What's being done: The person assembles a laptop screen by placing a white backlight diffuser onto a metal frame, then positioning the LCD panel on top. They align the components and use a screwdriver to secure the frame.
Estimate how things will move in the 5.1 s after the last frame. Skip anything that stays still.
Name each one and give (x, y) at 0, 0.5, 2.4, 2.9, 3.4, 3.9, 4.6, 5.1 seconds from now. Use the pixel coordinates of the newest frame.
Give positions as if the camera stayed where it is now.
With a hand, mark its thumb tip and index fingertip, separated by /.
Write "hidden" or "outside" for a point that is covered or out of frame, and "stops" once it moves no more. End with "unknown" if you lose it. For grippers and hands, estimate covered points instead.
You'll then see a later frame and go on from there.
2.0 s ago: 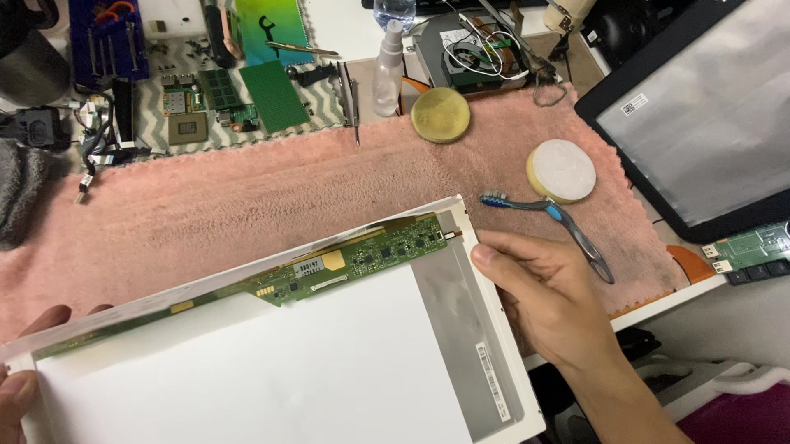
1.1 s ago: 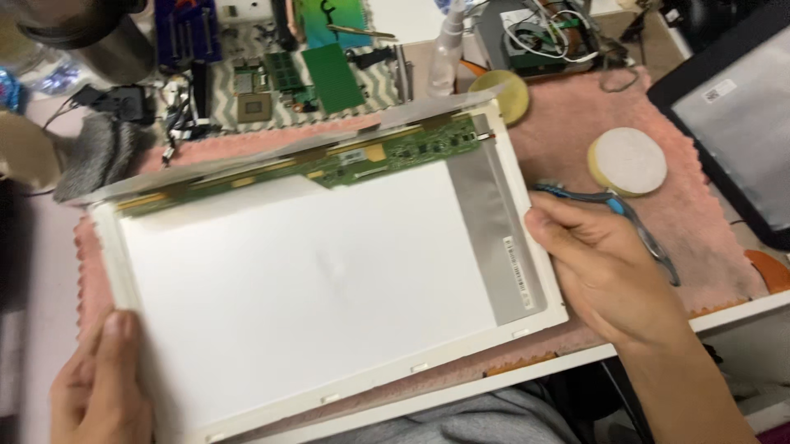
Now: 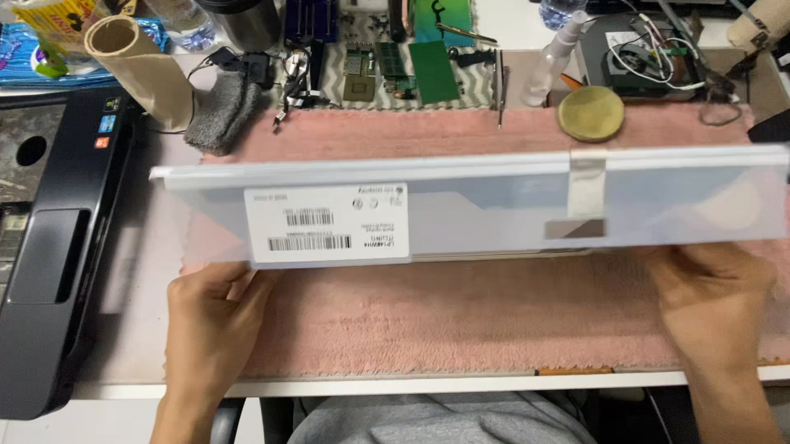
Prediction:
white LCD panel with green circuit board: (475, 216) (456, 205) (440, 266) (436, 261) (441, 256) (464, 251) (476, 249) (480, 247)
left hand: (269, 279)/(238, 314) (281, 272)/(275, 271) (313, 364)/(307, 352) (315, 363)/(309, 350) (329, 388)/(370, 340) (449, 364)/(466, 319) (452, 319)/(465, 313) (451, 315)/(464, 309)
right hand: (639, 241)/(650, 226) (635, 243)/(640, 226) (543, 354)/(542, 331) (386, 360)/(388, 352) (454, 354)/(456, 334) (546, 335)/(542, 326) (656, 328)/(686, 304) (693, 318)/(716, 302)

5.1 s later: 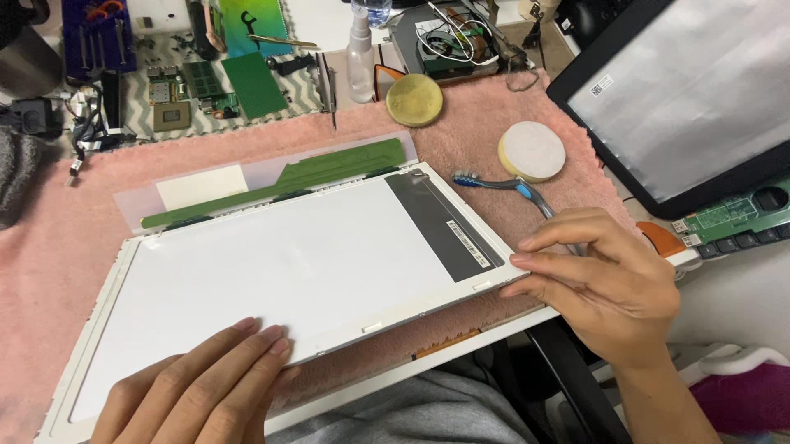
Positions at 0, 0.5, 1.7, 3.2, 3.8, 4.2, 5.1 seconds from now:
white LCD panel with green circuit board: (296, 274) (271, 274) (59, 259) (84, 282) (127, 235) (119, 227) (130, 220)
silver precision screwdriver: (323, 84) (323, 84) (323, 84) (323, 106) (332, 99) (458, 86) (508, 171)
left hand: (278, 355)/(291, 344) (238, 350)/(264, 329) (341, 169)/(333, 205) (346, 168)/(356, 202) (352, 182)/(352, 202) (347, 170)/(353, 185) (337, 156)/(367, 178)
right hand: (509, 281)/(518, 263) (516, 250)/(511, 266) (338, 119)/(325, 136) (318, 102)/(321, 119) (328, 113)/(336, 126) (430, 75)/(428, 61) (443, 172)/(429, 190)

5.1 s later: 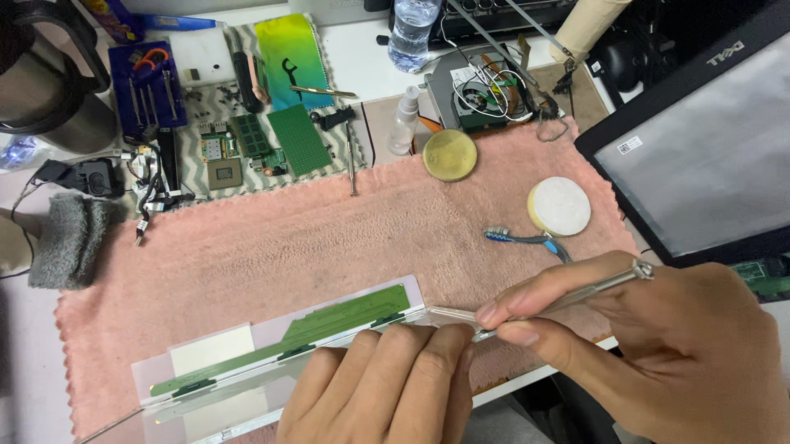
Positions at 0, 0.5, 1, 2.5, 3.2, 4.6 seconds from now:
white LCD panel with green circuit board: (284, 388) (285, 395) (257, 414) (230, 386) (229, 387) (232, 399)
silver precision screwdriver: (565, 300) (570, 320) (560, 309) (546, 317) (544, 314) (457, 399)
left hand: (442, 329)/(459, 332) (442, 333)/(461, 342) (462, 340)/(459, 338) (458, 319)/(456, 317) (445, 327)/(453, 309) (239, 408)/(209, 412)
right hand: (518, 320)/(504, 331) (524, 315)/(509, 355) (514, 321)/(510, 336) (491, 296)/(480, 290) (491, 292)/(485, 288) (367, 347)/(374, 352)

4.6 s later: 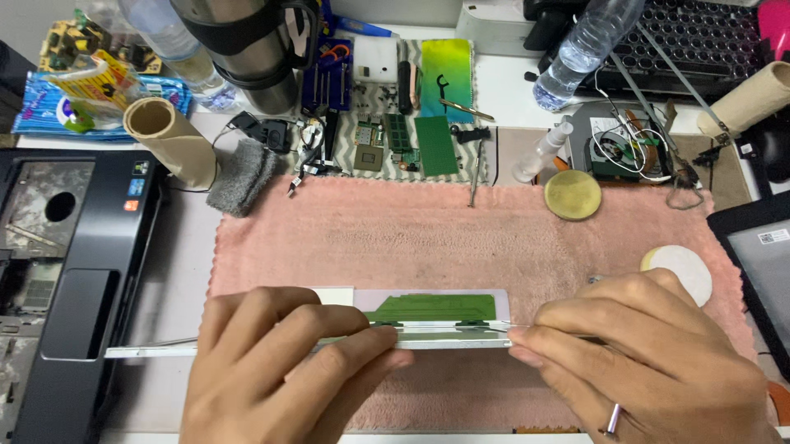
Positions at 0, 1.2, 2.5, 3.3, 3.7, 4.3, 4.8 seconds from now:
white LCD panel with green circuit board: (401, 338) (403, 335) (390, 329) (391, 333) (404, 319) (423, 314) (458, 319)
silver precision screwdriver: (616, 407) (610, 283) (604, 304) (611, 310) (775, 279) (740, 293) (744, 314)
left hand: (416, 345)/(392, 339) (505, 333)/(488, 338) (503, 324)/(490, 327) (504, 330)/(489, 329) (492, 317)/(487, 320) (500, 316)/(498, 310) (634, 322)/(603, 327)
right hand: (515, 338)/(523, 344) (559, 317)/(542, 314) (537, 322)/(557, 325) (546, 330)/(561, 327) (675, 300)/(720, 300) (670, 312)/(694, 312) (675, 324)/(696, 331)

